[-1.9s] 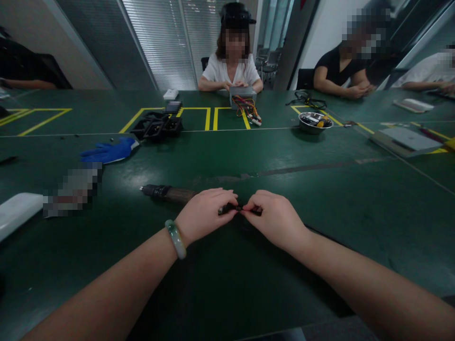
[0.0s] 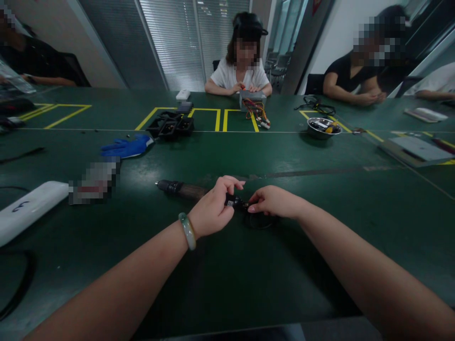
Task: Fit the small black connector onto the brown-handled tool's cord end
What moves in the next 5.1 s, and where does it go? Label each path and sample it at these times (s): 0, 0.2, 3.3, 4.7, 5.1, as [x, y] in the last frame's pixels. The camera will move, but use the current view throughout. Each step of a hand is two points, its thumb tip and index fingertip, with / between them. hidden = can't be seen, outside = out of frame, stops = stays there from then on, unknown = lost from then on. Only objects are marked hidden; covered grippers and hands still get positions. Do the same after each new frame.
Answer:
brown and black electric screwdriver: [198, 193] [198, 193] hidden hidden [333, 165]
left hand: [228, 206]/[235, 196] [228, 205]/[235, 196] [246, 268]/[262, 273] [251, 270]/[261, 271] [251, 271]/[260, 272]

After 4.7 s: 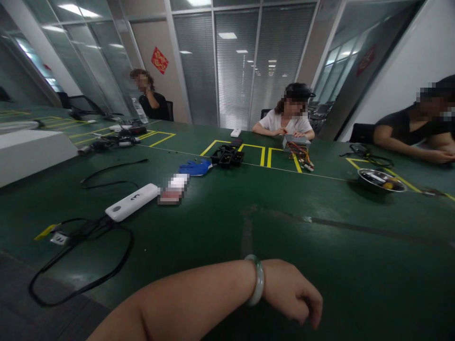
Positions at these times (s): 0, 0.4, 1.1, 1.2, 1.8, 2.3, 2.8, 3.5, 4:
brown and black electric screwdriver: hidden [399, 227] [267, 227] [254, 230] [255, 226] [254, 225] [252, 223] [253, 222] [256, 223]
black cord with small connector: hidden hidden [367, 284] [367, 284] [361, 266] [358, 255] [342, 251] [325, 248] [336, 247]
left hand: [304, 320]/[315, 328] [305, 322]/[315, 328] [304, 298]/[319, 311] [312, 294]/[325, 297] [303, 255]/[308, 243] [291, 265]/[294, 247] [287, 254]/[293, 241] [290, 254]/[294, 246] [295, 256]/[295, 252]

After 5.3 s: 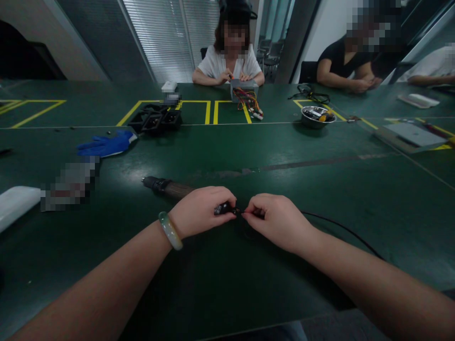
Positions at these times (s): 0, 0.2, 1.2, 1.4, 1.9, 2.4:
left hand: [234, 216]/[234, 207] [234, 216]/[234, 207] [235, 216]/[231, 210] [234, 217]/[231, 210] [228, 219]/[235, 204] [254, 310]/[256, 315]
right hand: [248, 215]/[251, 218] [246, 216]/[250, 220] [241, 216]/[241, 220] [244, 215]/[245, 215] [238, 221]/[238, 218] [236, 218]/[240, 219]

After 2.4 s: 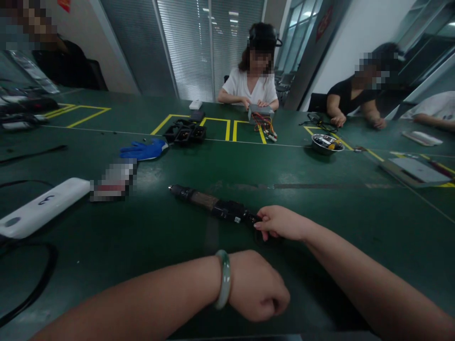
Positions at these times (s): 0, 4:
brown and black electric screwdriver: [215, 205] [372, 194]
left hand: [272, 312]/[275, 318] [281, 326]/[317, 304]
right hand: [255, 228]/[258, 229] [377, 195]/[383, 204]

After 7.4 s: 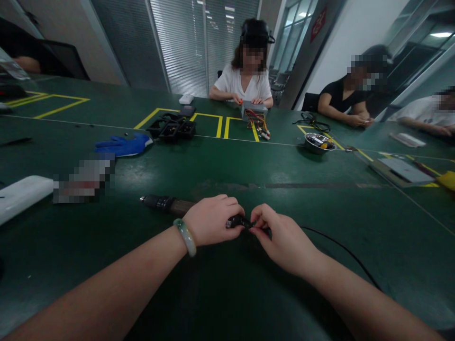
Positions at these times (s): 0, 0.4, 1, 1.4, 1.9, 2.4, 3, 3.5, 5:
black cord with small connector: [259, 228] [256, 228] [254, 227] [255, 224] [260, 214] [258, 218] [257, 220] [252, 222] [256, 224]
right hand: [258, 229]/[253, 222] [255, 229]/[253, 228] [255, 229]/[251, 228] [258, 223]/[253, 225] [257, 212]/[254, 213] [256, 218]/[252, 220] [252, 222]/[249, 218] [251, 225]/[243, 225] [252, 225]/[247, 222]

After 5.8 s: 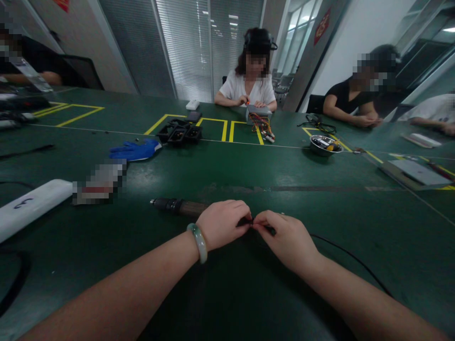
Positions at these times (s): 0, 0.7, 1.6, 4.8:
black cord with small connector: [263, 226] [262, 221] [257, 217] hidden
left hand: [250, 225]/[249, 220] [250, 225]/[249, 219] [264, 316]/[270, 316] [261, 301]/[270, 305]
right hand: [259, 227]/[257, 226] [258, 222]/[256, 218] [254, 222]/[249, 215] unknown

